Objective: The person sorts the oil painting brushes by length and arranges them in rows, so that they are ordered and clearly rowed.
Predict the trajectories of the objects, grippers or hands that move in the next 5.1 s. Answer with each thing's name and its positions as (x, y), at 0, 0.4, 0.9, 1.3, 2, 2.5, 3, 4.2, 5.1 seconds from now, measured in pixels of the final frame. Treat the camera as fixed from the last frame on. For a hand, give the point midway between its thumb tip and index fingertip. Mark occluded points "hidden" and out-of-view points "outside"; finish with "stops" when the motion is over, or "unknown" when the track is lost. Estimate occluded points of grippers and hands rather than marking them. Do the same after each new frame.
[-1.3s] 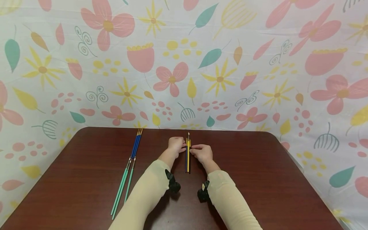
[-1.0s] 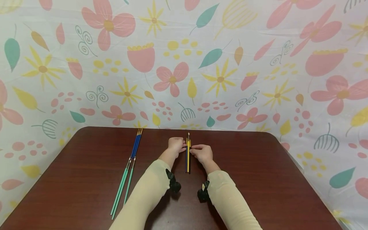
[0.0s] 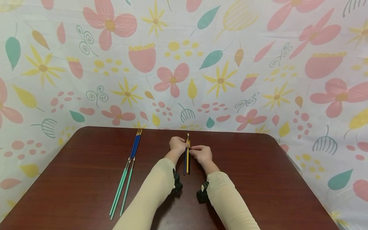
blue paintbrush: (185, 157) (184, 157) (180, 159) (178, 158) (171, 158) (167, 156) (159, 153) (129, 144) (131, 144)
left hand: (193, 143) (191, 143) (187, 143) (184, 142) (177, 141) (172, 139) (164, 138) (136, 131) (137, 132)

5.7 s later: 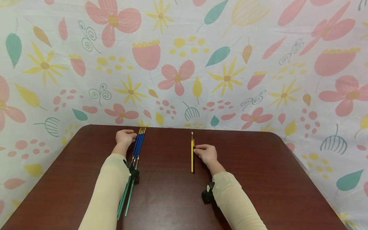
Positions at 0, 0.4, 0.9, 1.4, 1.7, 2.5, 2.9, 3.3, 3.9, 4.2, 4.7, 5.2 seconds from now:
left hand: (140, 133) (142, 132) (151, 130) (165, 132) (175, 136) (193, 140) (196, 141) (197, 143) (199, 145) (199, 145) (197, 144) (194, 144)

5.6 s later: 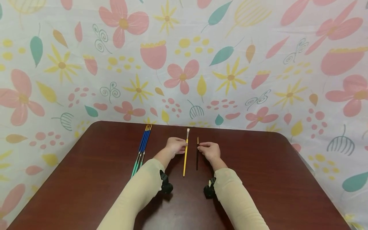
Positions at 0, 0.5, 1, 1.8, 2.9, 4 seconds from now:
yellow paintbrush: (186, 153) (178, 153) (167, 154) (149, 157) (127, 175) (128, 177)
left hand: (193, 142) (184, 142) (173, 141) (155, 141) (138, 162) (139, 164)

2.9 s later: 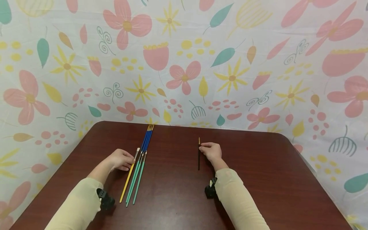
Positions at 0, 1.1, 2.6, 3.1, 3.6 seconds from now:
thin black paintbrush: (199, 154) (199, 152) (182, 148) (171, 145) (160, 142)
right hand: (206, 146) (204, 145) (188, 141) (177, 136) (168, 134)

